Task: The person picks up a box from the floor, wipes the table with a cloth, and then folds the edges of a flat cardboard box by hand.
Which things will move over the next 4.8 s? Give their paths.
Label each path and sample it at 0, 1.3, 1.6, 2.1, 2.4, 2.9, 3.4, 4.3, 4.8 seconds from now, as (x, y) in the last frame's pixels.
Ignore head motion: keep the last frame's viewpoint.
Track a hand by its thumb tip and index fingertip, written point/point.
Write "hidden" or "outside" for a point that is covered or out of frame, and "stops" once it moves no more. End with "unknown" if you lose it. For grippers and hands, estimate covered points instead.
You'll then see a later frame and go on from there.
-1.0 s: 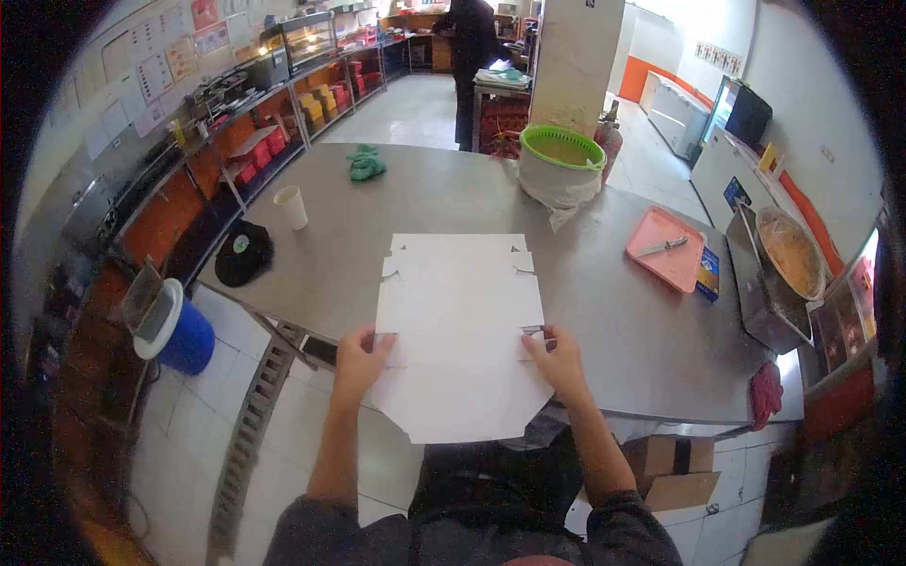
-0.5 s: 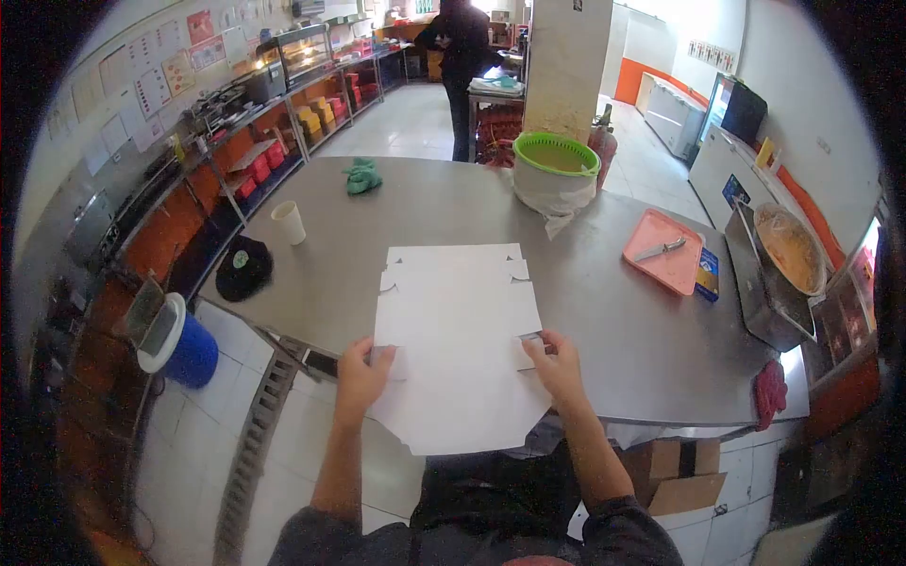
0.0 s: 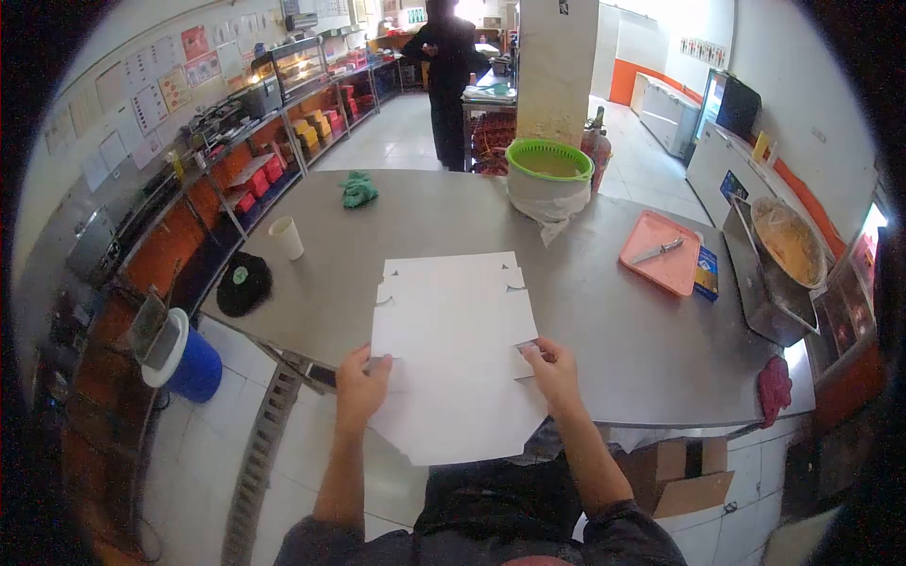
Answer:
bunch of flat white cardboard box blanks: (454, 354) (455, 351) (454, 351) (454, 352) (454, 351) (432, 325) (433, 303) (428, 312) (424, 393)
left hand: (387, 359)/(381, 352) (395, 357)/(372, 343) (395, 357)/(377, 345) (390, 356)/(372, 344) (379, 355)/(367, 343) (364, 338)/(350, 331) (351, 315)/(327, 296) (333, 321)/(311, 310) (414, 357)/(386, 326)
right hand: (524, 349)/(520, 342) (522, 345)/(524, 336) (521, 342)/(526, 332) (522, 338)/(527, 331) (516, 344)/(519, 338) (511, 343)/(517, 334) (544, 308)/(550, 278) (531, 336)/(533, 306) (534, 437)/(497, 381)

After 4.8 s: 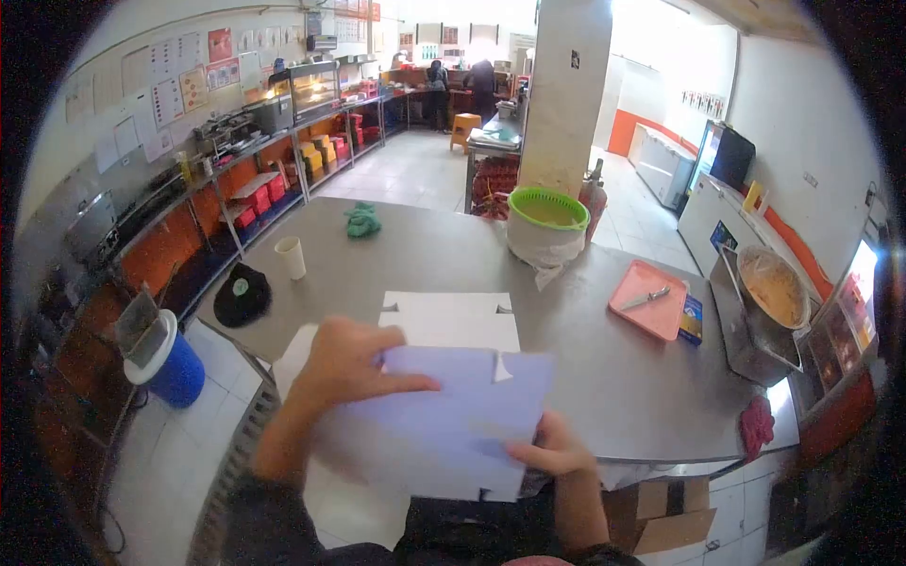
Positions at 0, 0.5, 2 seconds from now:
bunch of flat white cardboard box blanks: (425, 415) (493, 354) (458, 363)
left hand: (418, 380)/(393, 350) (488, 467)/(504, 418) (460, 423)/(454, 420)
right hand: (528, 460)/(493, 408) (541, 400)/(539, 390) (483, 418)/(476, 417)

